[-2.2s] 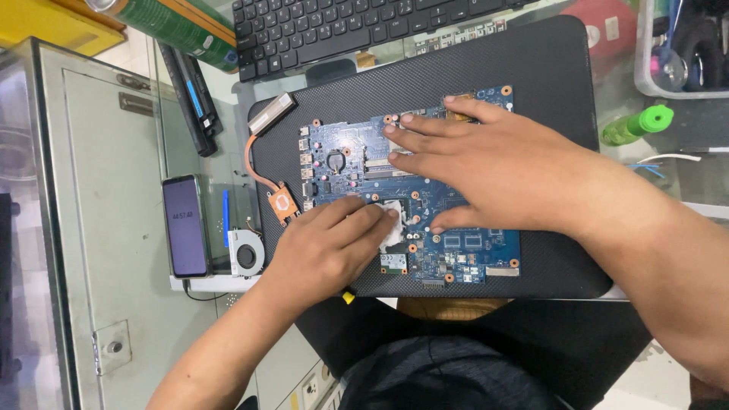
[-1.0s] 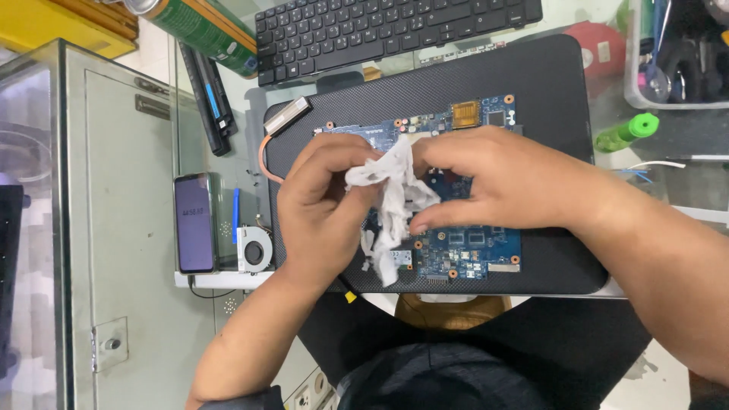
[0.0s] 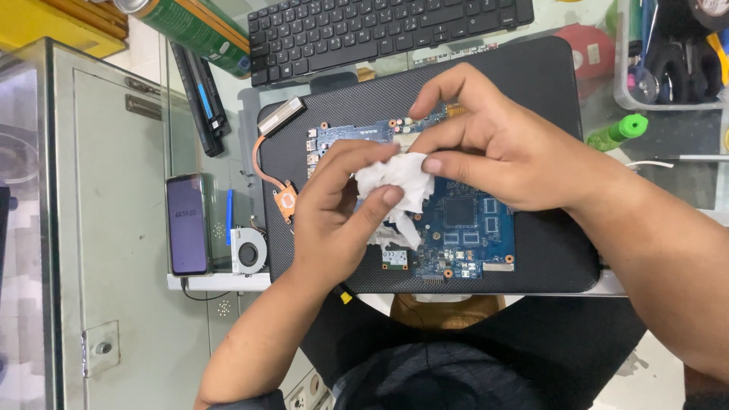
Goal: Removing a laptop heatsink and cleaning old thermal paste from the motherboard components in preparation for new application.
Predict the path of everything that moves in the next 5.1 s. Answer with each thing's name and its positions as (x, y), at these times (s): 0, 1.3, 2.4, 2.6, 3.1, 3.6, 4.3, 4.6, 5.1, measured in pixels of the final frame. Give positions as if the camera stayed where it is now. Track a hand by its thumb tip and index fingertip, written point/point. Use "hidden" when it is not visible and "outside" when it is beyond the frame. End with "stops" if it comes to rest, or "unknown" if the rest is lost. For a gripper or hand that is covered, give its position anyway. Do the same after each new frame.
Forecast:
crumpled white tissue: (396, 184) (318, 266) (365, 237) (368, 244) (360, 255) (360, 256) (363, 253) (361, 243) (387, 205)
left hand: (398, 191)/(393, 157) (319, 249)/(324, 239) (361, 210)/(389, 202) (376, 207)/(391, 196) (363, 214)/(382, 208) (371, 215)/(385, 211) (378, 202)/(387, 200) (364, 200)/(380, 197) (373, 211)/(380, 209)
right hand: (427, 163)/(416, 122) (424, 191)/(399, 159) (431, 233)/(386, 168) stops

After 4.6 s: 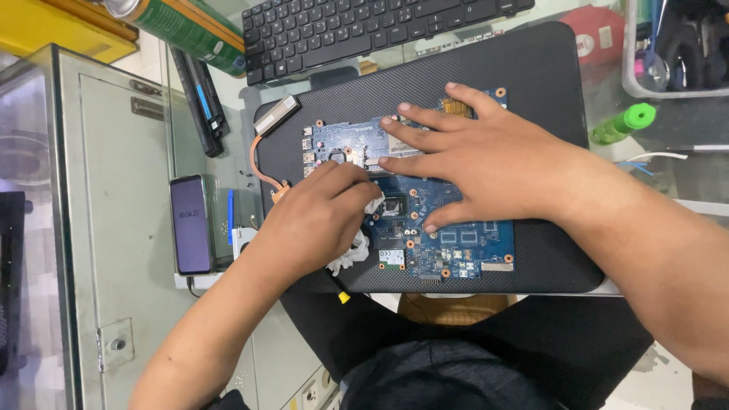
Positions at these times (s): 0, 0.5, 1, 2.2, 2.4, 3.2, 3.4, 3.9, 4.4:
crumpled white tissue: (357, 243) (383, 203) (377, 196) (378, 196) (352, 200) (237, 220) (333, 219) (357, 215) (339, 214)
left hand: (359, 199)/(375, 196) (368, 210)/(376, 207) (373, 222)/(377, 225) (378, 221)/(386, 221) (371, 226)/(378, 221) (239, 209)/(213, 210) (340, 232)/(330, 209) (357, 222)/(373, 215) (352, 216)/(360, 217)

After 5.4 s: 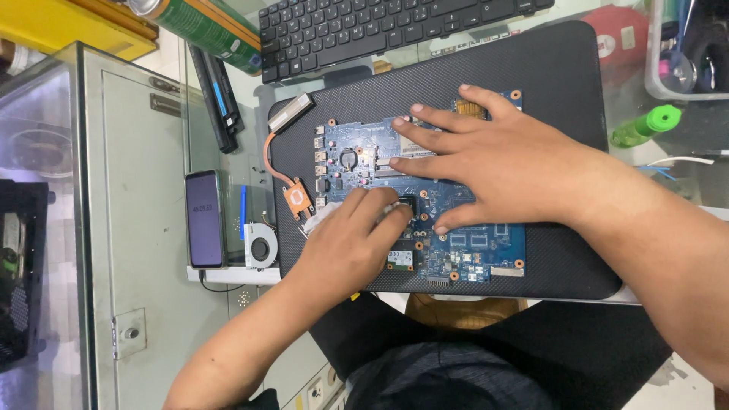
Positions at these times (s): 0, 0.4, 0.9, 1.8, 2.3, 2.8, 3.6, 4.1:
crumpled white tissue: (387, 211) (370, 199) (382, 210) (392, 194) (393, 191) (323, 216) (407, 208) (359, 209)
left hand: (390, 221)/(402, 212) (365, 201)/(374, 194) (375, 219)/(390, 209) (393, 203)/(407, 199) (388, 200)/(402, 195) (389, 212)/(401, 208) (396, 216)/(402, 210) (364, 210)/(379, 202)

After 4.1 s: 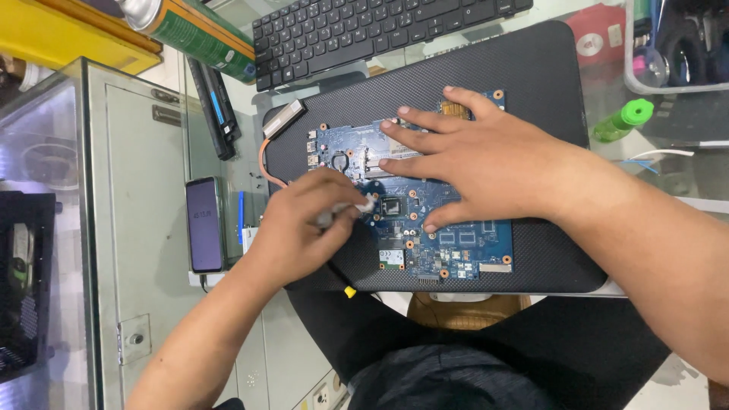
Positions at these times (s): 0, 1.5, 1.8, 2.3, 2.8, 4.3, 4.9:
crumpled white tissue: (347, 208) hidden hidden (393, 207) (385, 211) (378, 198) (385, 200)
left hand: (352, 209)/(366, 201) (370, 207)/(378, 203) (371, 214)/(381, 206) (387, 212)/(393, 213) (383, 215)/(388, 212) (375, 202)/(389, 199) (382, 207)/(395, 201)

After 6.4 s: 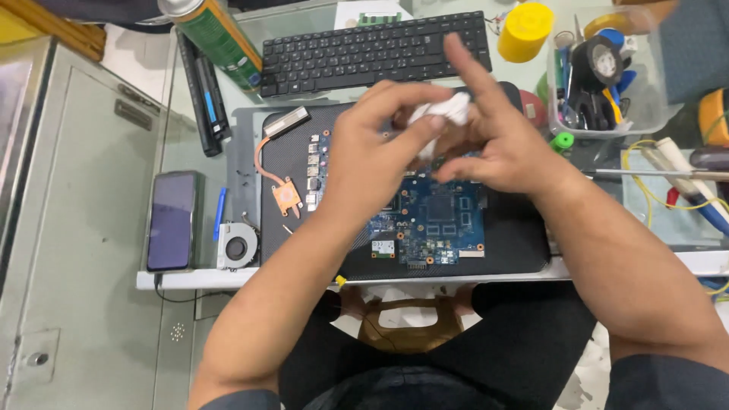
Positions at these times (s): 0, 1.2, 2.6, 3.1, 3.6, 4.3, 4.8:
crumpled white tissue: (440, 116) (465, 102) (464, 107) (463, 106) (458, 111) (420, 133) (394, 206)
green and orange spray can: (219, 40) (109, 63) (217, 152) (232, 103) (246, 61) (253, 55) (253, 55)
left hand: (432, 121)/(438, 97) (5, 2)/outside (239, 117)/(110, 24) unknown
right hand: (440, 175)/(439, 55) (455, 93)/(483, 64) (454, 108)/(473, 80) (462, 104)/(460, 79) (458, 117)/(472, 85) (423, 174)/(433, 109) (423, 166)/(400, 130)

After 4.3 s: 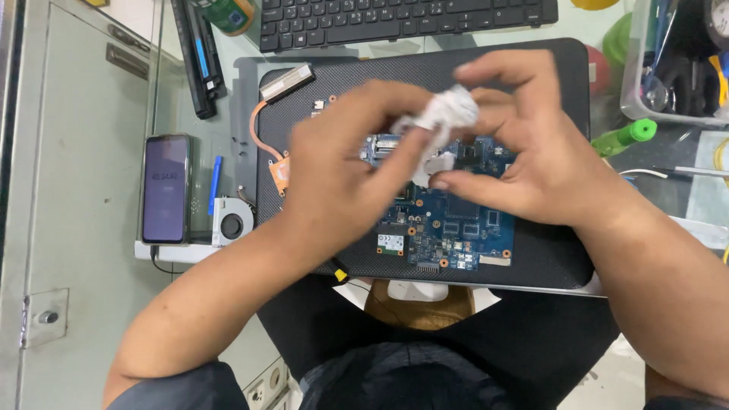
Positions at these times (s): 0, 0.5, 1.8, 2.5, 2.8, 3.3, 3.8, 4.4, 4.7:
crumpled white tissue: (442, 120) (403, 198) (401, 198) (384, 187) (384, 184) (377, 189) (379, 190) (322, 173) (401, 156)
left hand: (419, 120)/(420, 108) (397, 205)/(407, 202) (385, 207)/(401, 201) (365, 193)/(385, 182) (371, 195)/(381, 187) (370, 193)/(387, 185) (374, 200)/(391, 191) (318, 165)/(319, 147) (396, 157)/(397, 128)
right hand: (442, 170)/(464, 86) (445, 149)/(421, 102) (443, 155)/(416, 127) (441, 155)/(415, 127) (442, 154)/(415, 127) (442, 155)/(415, 128) (441, 155)/(416, 129) (441, 152)/(419, 127) (439, 162)/(427, 136)

